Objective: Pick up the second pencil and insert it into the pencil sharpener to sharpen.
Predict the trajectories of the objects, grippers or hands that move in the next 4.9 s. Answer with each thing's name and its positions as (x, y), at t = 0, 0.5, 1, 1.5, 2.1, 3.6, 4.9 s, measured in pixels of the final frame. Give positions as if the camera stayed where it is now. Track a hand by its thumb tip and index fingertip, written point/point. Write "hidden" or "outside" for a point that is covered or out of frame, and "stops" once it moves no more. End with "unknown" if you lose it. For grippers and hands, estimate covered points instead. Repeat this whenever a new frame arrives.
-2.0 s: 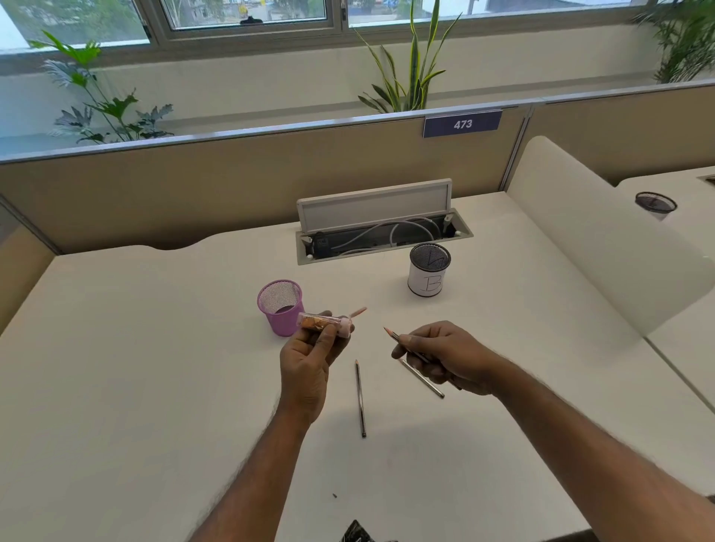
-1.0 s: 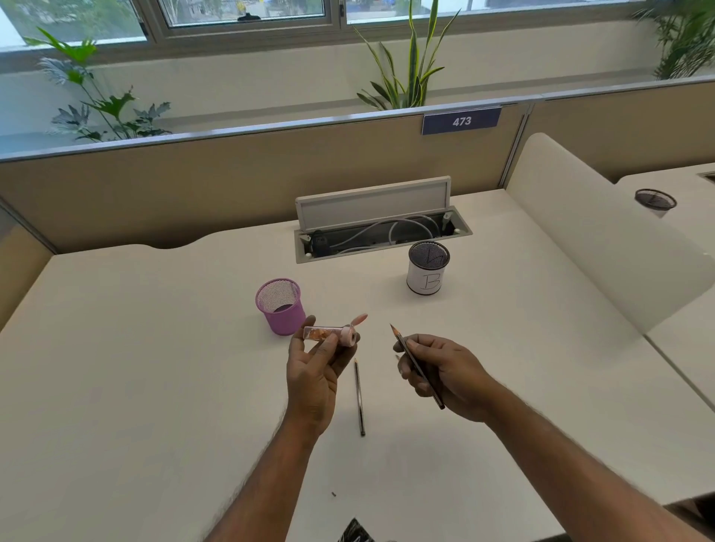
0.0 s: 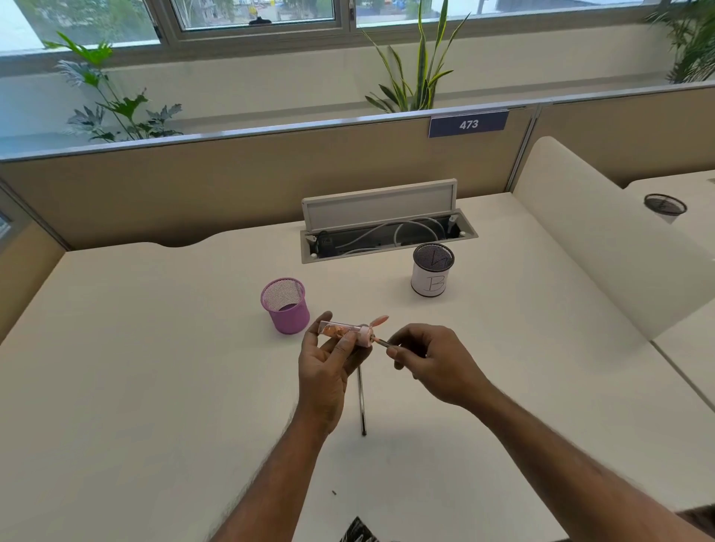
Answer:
dark patterned pencil: (404, 353) (401, 339) (401, 338) (404, 347) (402, 340) (404, 341) (410, 353)
left hand: (348, 334)/(332, 311) (355, 333)/(343, 314) (358, 334)/(361, 322) (361, 336)/(359, 322) (359, 333)/(359, 324) (361, 335)/(361, 321) (368, 339)/(372, 332)
right hand: (391, 348)/(389, 352) (387, 343)/(384, 334) (388, 336)/(392, 338) (383, 342)/(386, 347) (385, 336)/(387, 338) (388, 339)/(395, 343) (388, 345)/(396, 356)

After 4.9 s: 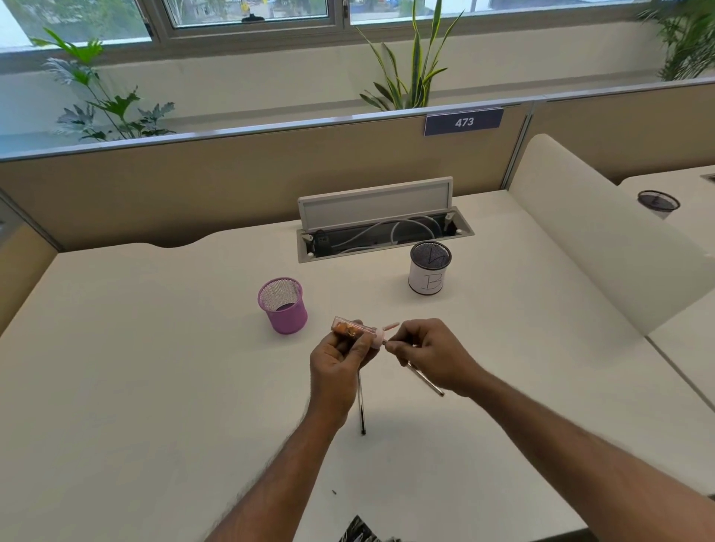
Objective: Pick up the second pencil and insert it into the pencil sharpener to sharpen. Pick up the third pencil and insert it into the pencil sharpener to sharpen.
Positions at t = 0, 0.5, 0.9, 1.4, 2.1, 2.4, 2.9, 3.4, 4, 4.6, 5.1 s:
clear pencil sharpener with pink cap: (357, 332) (365, 330) (357, 332) (329, 325) (312, 350) (308, 361) (303, 364) (300, 362) (303, 359) (325, 345) (332, 340)
dark patterned pencil: (409, 352) (421, 364) (409, 356) (420, 361) (413, 376) (404, 383) (401, 385) (405, 389) stops
silver and black striped pencil: (361, 397) (361, 397) (361, 397) (361, 397) (361, 397) (361, 397) (361, 397) (361, 397) (368, 395) (385, 367) (392, 355)
left hand: (367, 338)/(370, 331) (370, 339)/(370, 323) (363, 339)/(366, 329) (334, 330)/(337, 322) (322, 354)/(326, 351) (318, 365)/(324, 361) (311, 368)/(315, 361) (309, 366)/(314, 360) (306, 359)/(308, 352) (323, 344)/(315, 337) (334, 339)/(317, 322)
right hand: (387, 344)/(395, 355) (393, 355)/(397, 361) (386, 346)/(392, 359) (401, 344)/(400, 362) (402, 374)/(404, 370) (398, 379)/(400, 380) (397, 381)/(399, 384) (380, 392)/(388, 390) (367, 396)/(374, 405) (380, 369)/(374, 361) (384, 354)/(381, 348)

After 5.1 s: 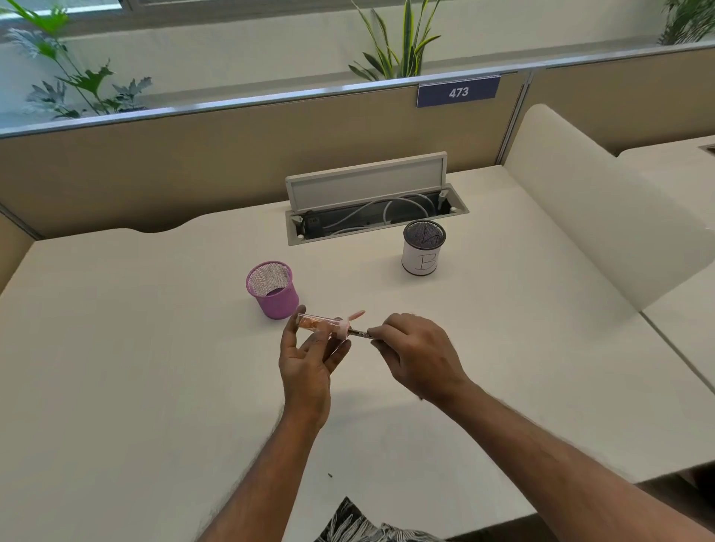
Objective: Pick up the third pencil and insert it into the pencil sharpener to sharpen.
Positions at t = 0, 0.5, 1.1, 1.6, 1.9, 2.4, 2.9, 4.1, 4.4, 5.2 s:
clear pencil sharpener with pink cap: (323, 325) (330, 324) (323, 321) (331, 313) (327, 320) (332, 314) (329, 318) (333, 325) stops
left hand: (325, 324)/(307, 307) (327, 323)/(317, 300) (327, 310)/(320, 311) (332, 315)/(337, 302) (335, 312)/(336, 316) (338, 314)/(341, 309) (338, 313)/(340, 313) (340, 318)/(345, 321) stops
right hand: (377, 338)/(374, 332) (373, 340)/(374, 351) (375, 325)/(378, 327) (373, 348)/(378, 349) (378, 327)/(382, 326) (376, 326)/(379, 338) (380, 321)/(384, 320) (372, 333)/(390, 337) (373, 335)/(385, 345) (372, 330)/(382, 334)

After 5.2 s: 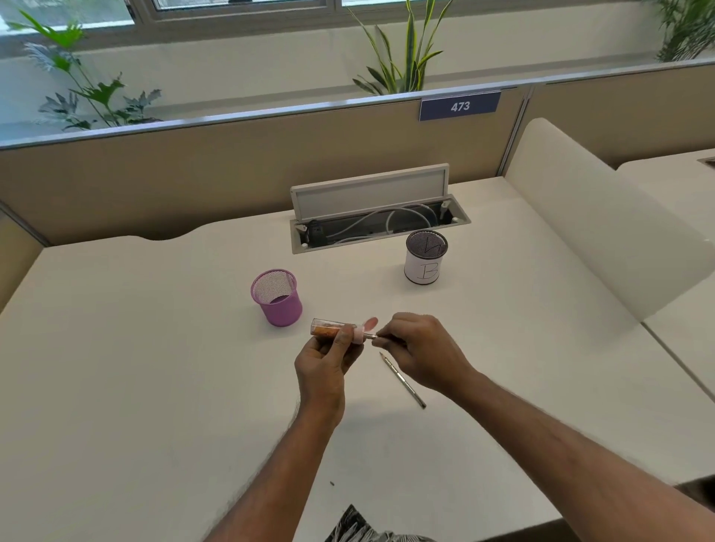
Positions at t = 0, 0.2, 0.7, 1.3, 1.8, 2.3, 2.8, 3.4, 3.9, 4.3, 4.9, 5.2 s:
clear pencil sharpener with pink cap: (338, 331) (340, 330) (312, 325) (322, 330) (338, 331) (338, 332) (339, 332) (342, 329) (343, 326) (346, 328) stops
silver and black striped pencil: (394, 342) (397, 346) (420, 348) (414, 356) (403, 357) (397, 342) (397, 340) (398, 341) (398, 339) (401, 346) (400, 345) (403, 354)
left hand: (348, 328)/(352, 329) (350, 331)/(353, 328) (317, 323)/(327, 320) (324, 330)/(332, 323) (344, 331)/(353, 327) (348, 332)/(351, 326) (351, 331)/(354, 327) (351, 333)/(349, 322) (355, 330)/(354, 321) (358, 334)/(354, 322) stops
right hand: (375, 338)/(385, 342) (376, 339)/(382, 348) (399, 334)/(399, 350) (395, 348)/(397, 348) (384, 353)/(387, 351) (379, 340)/(380, 339) (383, 335)/(384, 332) (377, 335)/(378, 339) (377, 337)/(380, 335) (378, 343)/(380, 348) (378, 341)/(382, 343) (382, 342)/(385, 356)

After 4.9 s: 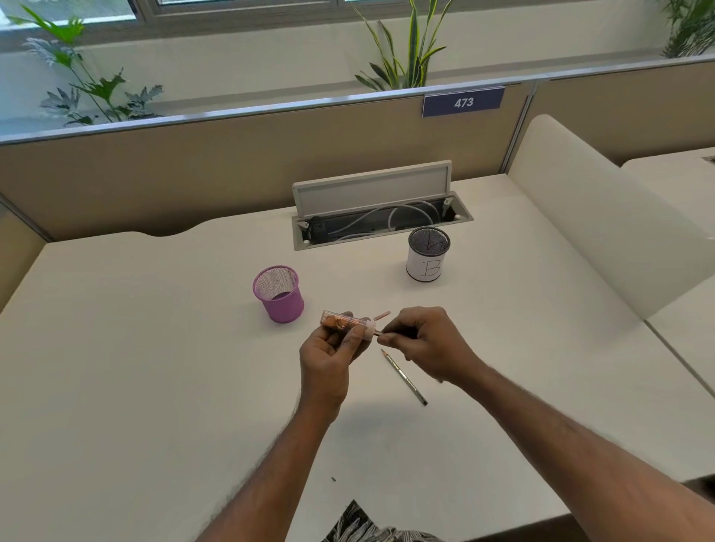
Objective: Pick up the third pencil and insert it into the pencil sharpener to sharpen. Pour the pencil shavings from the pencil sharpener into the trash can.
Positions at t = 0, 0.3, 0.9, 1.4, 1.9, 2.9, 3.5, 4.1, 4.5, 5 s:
clear pencil sharpener with pink cap: (349, 324) (351, 328) (355, 329) (318, 313) (310, 334) (304, 360) (297, 361) (305, 359) (324, 348) (356, 320)
silver and black striped pencil: (402, 342) (406, 351) (415, 358) (425, 357) (413, 366) (387, 390) stops
left hand: (358, 330)/(357, 319) (361, 334)/(359, 320) (360, 336)/(360, 319) (325, 319)/(326, 303) (318, 337)/(318, 328) (314, 364)/(316, 358) (305, 365)/(308, 358) (314, 362)/(303, 347) (333, 349)/(317, 335) (347, 336)/(342, 325)
right hand: (380, 338)/(385, 340) (384, 339)/(387, 352) (387, 342)/(387, 359) (399, 337)/(392, 355) (397, 344)/(389, 352) (382, 377)/(382, 380) (374, 388)/(379, 389) (337, 388)/(350, 364) (339, 355)/(352, 320) (364, 326)/(369, 306)

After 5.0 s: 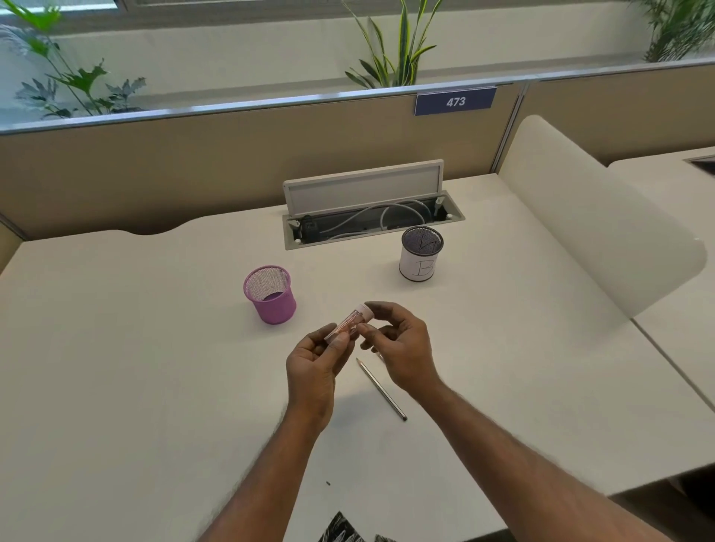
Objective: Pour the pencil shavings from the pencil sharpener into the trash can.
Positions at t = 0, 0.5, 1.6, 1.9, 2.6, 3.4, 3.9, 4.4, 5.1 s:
clear pencil sharpener with pink cap: (351, 322) (359, 313) (421, 236) (427, 224) (432, 222) (430, 221) (432, 220) (435, 222) (430, 228)
left hand: (342, 338)/(336, 327) (353, 328)/(348, 317) (425, 233)/(424, 231) (425, 218)/(424, 219) (427, 216)/(426, 217) (423, 214)/(420, 213) (424, 215)/(413, 227) (417, 216)/(412, 219) (419, 222)/(413, 233)
right hand: (359, 328)/(364, 308) (367, 320)/(374, 298) (425, 242)/(421, 237) (426, 225)/(422, 225) (429, 225)/(431, 216) (433, 231)/(429, 218) (432, 228)/(428, 217) (431, 234)/(433, 215) (427, 233)/(429, 206)

